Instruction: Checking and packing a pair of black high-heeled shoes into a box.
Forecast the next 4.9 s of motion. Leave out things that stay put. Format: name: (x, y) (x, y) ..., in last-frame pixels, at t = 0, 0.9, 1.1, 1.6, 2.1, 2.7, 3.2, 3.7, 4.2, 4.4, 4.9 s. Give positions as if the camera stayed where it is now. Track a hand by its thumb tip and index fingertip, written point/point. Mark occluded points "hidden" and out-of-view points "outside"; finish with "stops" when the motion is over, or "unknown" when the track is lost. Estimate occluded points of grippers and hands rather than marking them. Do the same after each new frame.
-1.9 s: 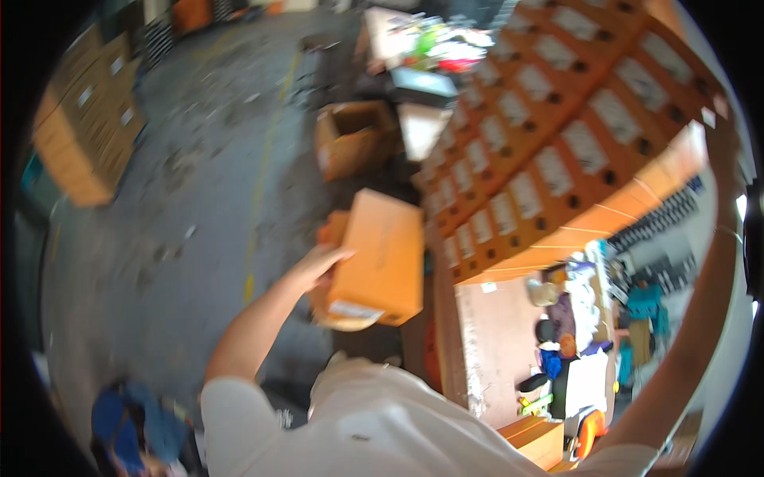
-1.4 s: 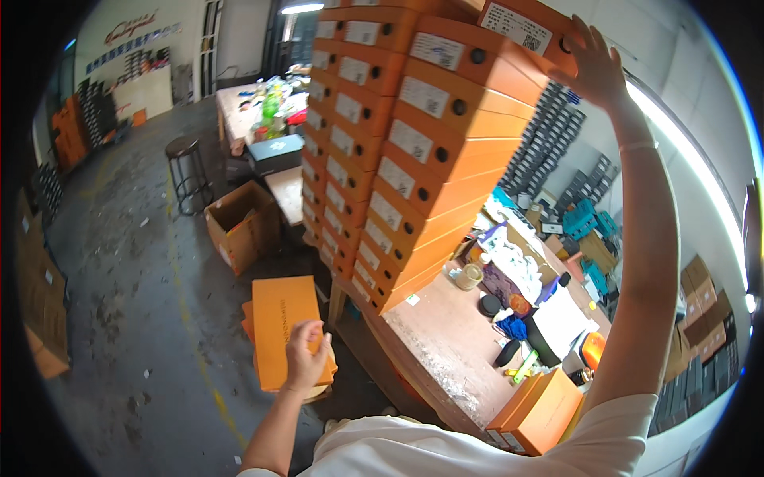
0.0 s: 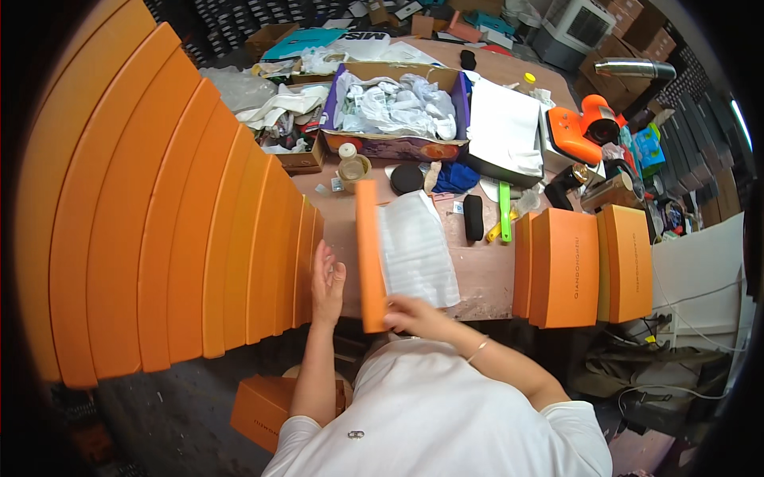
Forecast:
orange shoebox lid: (370, 255) (347, 270) stops
white foam wrapping sheet: (418, 250) (375, 254) (381, 261) (384, 260) (365, 266) (368, 258) (382, 254) (465, 243) (448, 231) (464, 228) (465, 236)
small pink slip: hidden (328, 293) (328, 293) (323, 295) (438, 326) hidden hidden hidden hidden hidden hidden
left hand: (354, 268)/(328, 245) (389, 343)/(391, 332) (359, 336)/(356, 326) (355, 348)/(349, 330) (343, 320)/(337, 308) (359, 288)/(355, 282) (390, 286)/(388, 275) (389, 272)/(373, 253) (373, 245)/(367, 240) (373, 225)/(378, 223) (388, 237)/(389, 242)
right hand: (392, 323)/(388, 299) (381, 318)/(379, 307) (376, 342)/(368, 337) (329, 313)/(329, 302) (435, 341)/(437, 342) (489, 323)/(488, 318) (416, 293)/(415, 274) (426, 313)/(426, 304) (431, 278)/(429, 275) (440, 273)/(438, 271) (442, 283)/(442, 274)

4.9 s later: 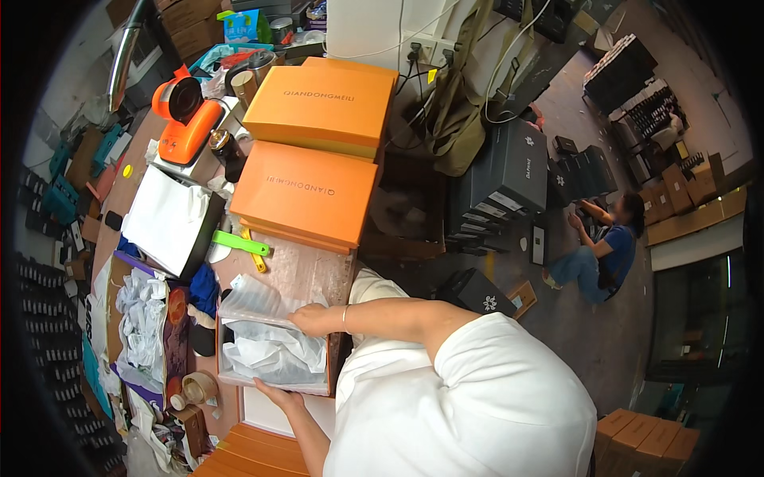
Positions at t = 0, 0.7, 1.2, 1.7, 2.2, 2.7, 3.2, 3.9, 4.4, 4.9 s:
black high-heeled shoe: hidden (284, 368) (254, 378) (278, 380) (272, 408) (289, 406) (280, 408) (275, 409) (280, 414) (262, 430)
white dust bag: (275, 354) (262, 353) (244, 384) (232, 448) (234, 459) stops
white dust bag: hidden hidden hidden hidden (220, 393) (220, 393) (220, 393) (220, 393) (220, 393) (247, 377)
white paper stuffing wad: hidden hidden hidden hidden (275, 378) (287, 385) (293, 370) (283, 382) (271, 389) (255, 416)
left hand: (254, 377)/(263, 366) (278, 373)/(273, 364) (217, 402)/(218, 383) outside/(217, 466) (279, 392)/(290, 369) (310, 391)/(308, 382) (302, 398)/(302, 387) (273, 405)/(287, 381) (286, 404)/(300, 383) (272, 422)/(274, 416)
right hand: (304, 327)/(296, 322) (306, 345)/(300, 347) (284, 354)/(269, 338) (326, 359)/(314, 341) (329, 400)/(294, 382) (294, 393)/(278, 379) (294, 374)/(276, 361) (291, 382)/(271, 376) (278, 395)/(245, 375) (280, 376)/(260, 355)

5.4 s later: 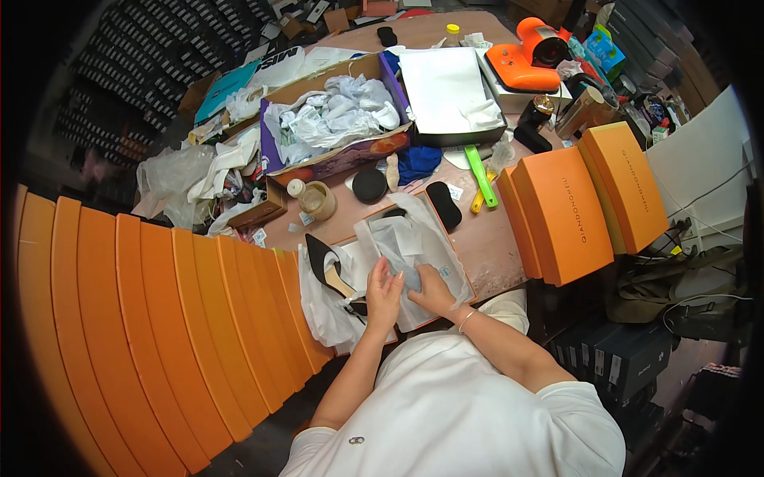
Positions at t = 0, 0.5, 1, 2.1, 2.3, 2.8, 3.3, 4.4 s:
white foam wrapping sheet: (430, 238) (471, 231) (458, 231) stops
black high-heeled shoe: (403, 248) (368, 249) (414, 300) (397, 279) (406, 287) (414, 279) (419, 294) (419, 269)
white dust bag: (401, 250) (381, 277) (403, 305) (411, 241) stops
white paper stuffing wad: hidden hidden hidden (505, 234) (502, 241) (499, 237) (415, 272) (417, 254)
left hand: (399, 275)/(382, 259) (363, 296)/(379, 279) (352, 318)/(387, 301) (396, 276)/(412, 271) (401, 279)/(417, 286) (414, 275)/(431, 278) (403, 284)/(425, 281) (343, 283)/(343, 280)
right hand: (411, 292)/(415, 267) (476, 244)/(482, 226) (460, 275)/(450, 264) (472, 249)/(475, 231) (502, 249)/(504, 230) (485, 253)/(493, 229) (416, 290)/(426, 272) (422, 306)/(431, 277)

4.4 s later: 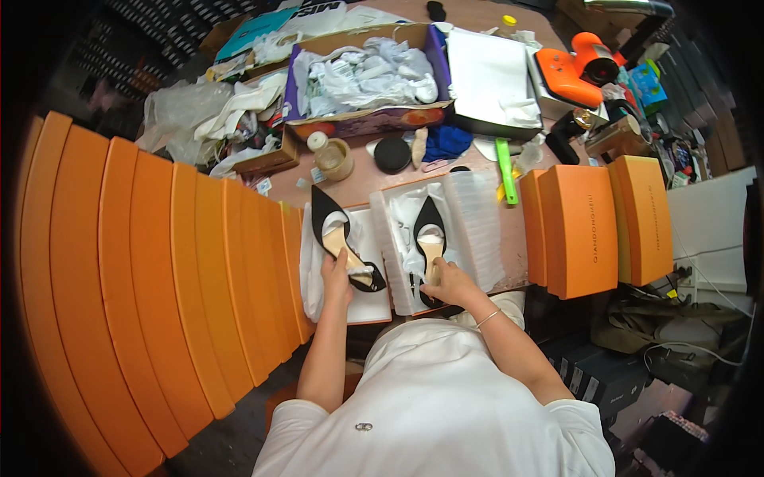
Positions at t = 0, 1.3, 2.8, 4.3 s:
black high-heeled shoe: (340, 242) (402, 284) (403, 287) (393, 305)
left hand: (345, 249)/(345, 245) (378, 270)/(410, 258) (379, 267)/(409, 268) (365, 271)/(392, 269)
right hand: (423, 289)/(437, 261) (451, 196)/(460, 167) (394, 257)/(403, 251) (392, 288)/(386, 276)

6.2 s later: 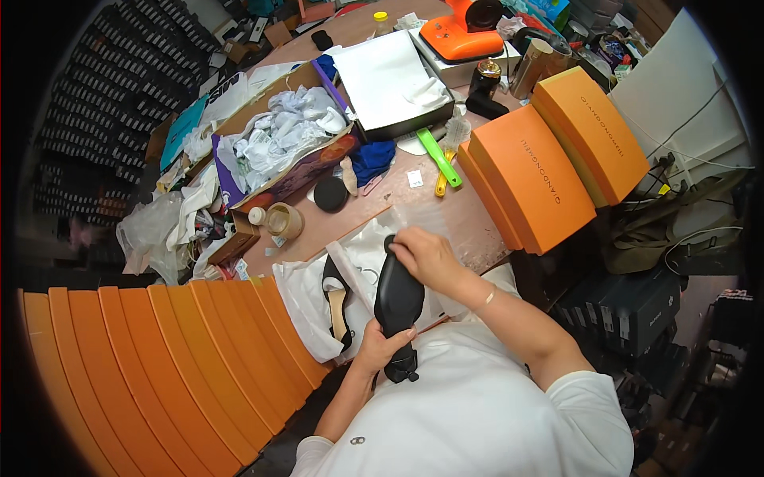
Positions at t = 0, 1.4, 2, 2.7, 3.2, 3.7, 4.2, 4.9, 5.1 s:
black high-heeled shoe: (399, 304) (319, 289) (344, 264) (383, 270) (378, 262) (370, 269) (346, 332) (361, 295) (363, 284)
black sponge: (395, 244) (394, 300) (447, 244) (447, 244) (447, 244) (447, 244) (447, 244) (475, 232) (401, 273)
left hand: (412, 330)/(410, 319) (304, 285)/(332, 282) (342, 261)/(365, 250) (392, 304)/(404, 288) (381, 307)/(377, 292) (378, 293)/(370, 287) (401, 311)/(426, 307) (360, 277)/(373, 274) (361, 270)/(373, 270)
right hand: (391, 275)/(399, 274) (406, 315)/(389, 303) (396, 275)/(391, 230) (401, 281)/(386, 275) (397, 272)/(384, 259) (388, 278)/(379, 265) (358, 338)/(347, 319) (471, 242)/(472, 213) (425, 286)/(407, 268)

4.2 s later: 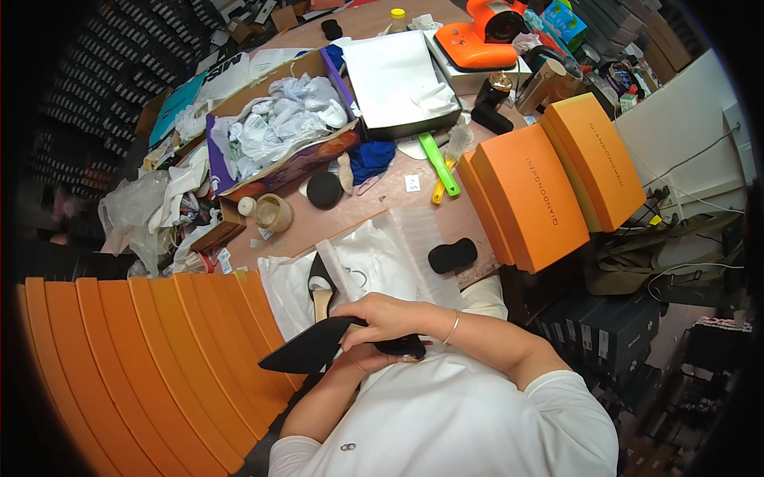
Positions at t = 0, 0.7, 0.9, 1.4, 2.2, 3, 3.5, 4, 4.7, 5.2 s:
black high-heeled shoe: (321, 292) (321, 292) (321, 292) (321, 292) (323, 298) (312, 259) (357, 279) (367, 267) (417, 260) (393, 312)
black high-heeled shoe: (340, 343) (348, 298) (352, 289) (383, 257) (367, 237) stops
white dust bag: (289, 296) (289, 296) (289, 296) (289, 296) (289, 296) (289, 296) (289, 296) (289, 296) (278, 222) (295, 265)
white paper stuffing wad: (319, 284) (319, 284) (319, 284) (319, 284) (323, 281) (291, 235) (357, 253) (369, 249) hidden hidden
black sponge: (452, 255) (465, 241) (390, 279) (439, 298) (406, 299) (449, 228) stops
left hand: (391, 320)/(415, 317) (345, 279)/(358, 276) (348, 272)/(359, 272) (365, 274)/(386, 277) (325, 308)/(320, 294) (308, 268)/(310, 259) (334, 291)/(357, 275) (365, 294)/(365, 276) (292, 238)/(291, 251) (308, 289)/(304, 287)
right hand: (346, 346)/(334, 324) (462, 253)/(466, 224) (414, 295)/(398, 276) (438, 296)/(422, 293) (403, 305)/(390, 282) (395, 323)/(388, 291) (381, 300)/(375, 288) (383, 332)/(375, 270) (469, 282)/(415, 269) (453, 340)/(388, 307)

